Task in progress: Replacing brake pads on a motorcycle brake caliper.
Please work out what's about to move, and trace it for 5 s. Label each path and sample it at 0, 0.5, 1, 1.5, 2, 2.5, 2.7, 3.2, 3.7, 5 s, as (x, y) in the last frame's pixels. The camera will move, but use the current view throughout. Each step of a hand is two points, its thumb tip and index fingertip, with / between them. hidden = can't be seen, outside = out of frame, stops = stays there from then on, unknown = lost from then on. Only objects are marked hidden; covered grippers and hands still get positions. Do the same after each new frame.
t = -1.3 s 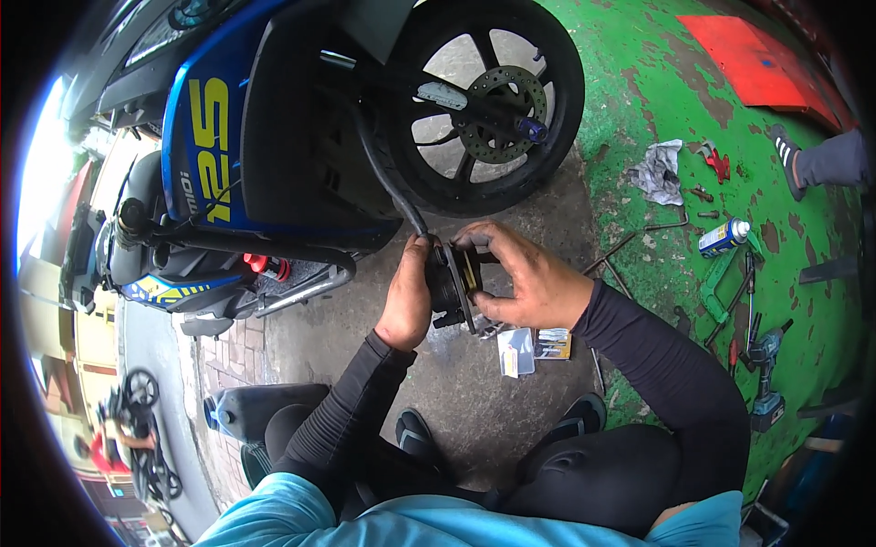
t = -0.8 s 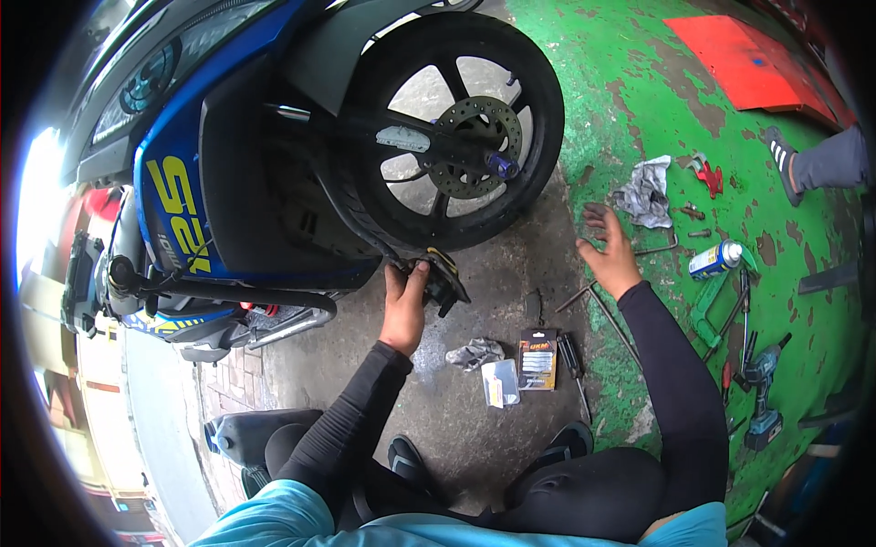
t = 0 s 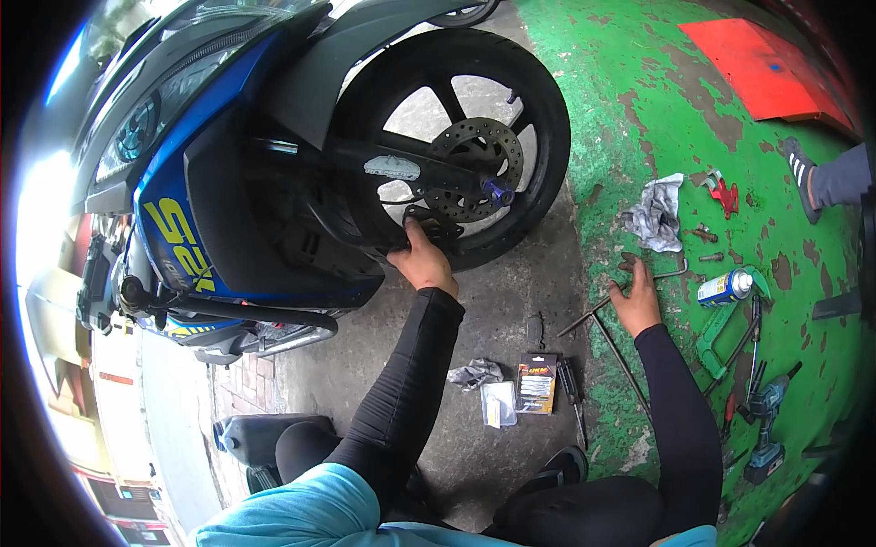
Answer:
black brake caliper: (431, 230) (434, 221) (441, 216) (436, 210) (450, 204) (454, 207) (445, 206) (444, 204) (438, 210) (442, 214)
red metal caliper bracket: (723, 196) (723, 196) (723, 196) (723, 196) (723, 196) (723, 196) (723, 196) (723, 196) (723, 196) (748, 172)
left hand: (408, 220)/(404, 232) (413, 212)/(410, 226) (447, 213)/(425, 212) (430, 205)/(436, 198) (443, 197)/(445, 190) (452, 191)/(443, 188) (453, 195)/(443, 189) (447, 195)/(440, 191) (441, 202)/(437, 197) (448, 211)/(437, 204)
right hand: (615, 287)/(629, 258) (612, 287)/(627, 257) (611, 289)/(625, 258) (608, 274)/(625, 248) (623, 286)/(640, 253) (631, 381)/(647, 367) (571, 412)/(583, 401) (629, 398)/(641, 391) (661, 256)/(673, 252) (750, 183)/(746, 192)

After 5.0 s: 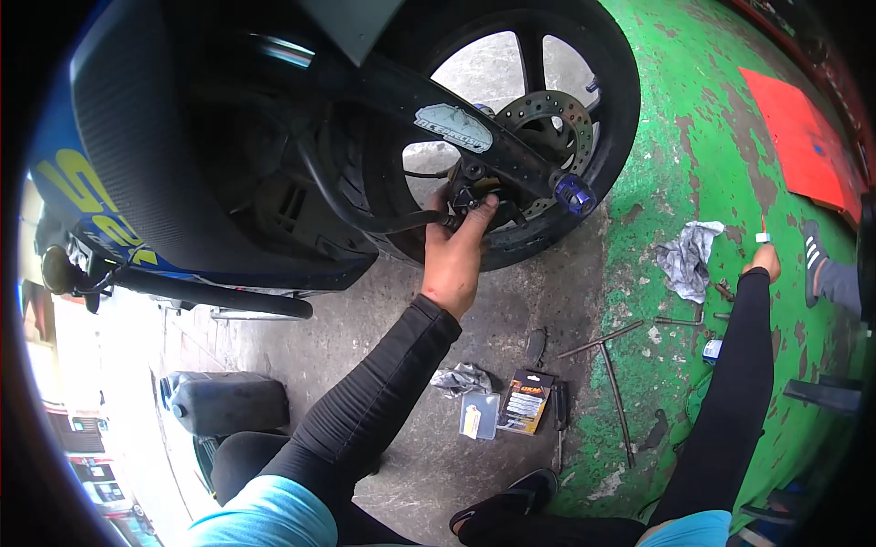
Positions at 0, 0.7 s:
red metal caliper bracket: (764, 235) (557, 218)
right hand: (766, 248)/(758, 254) (561, 284)/(580, 212)

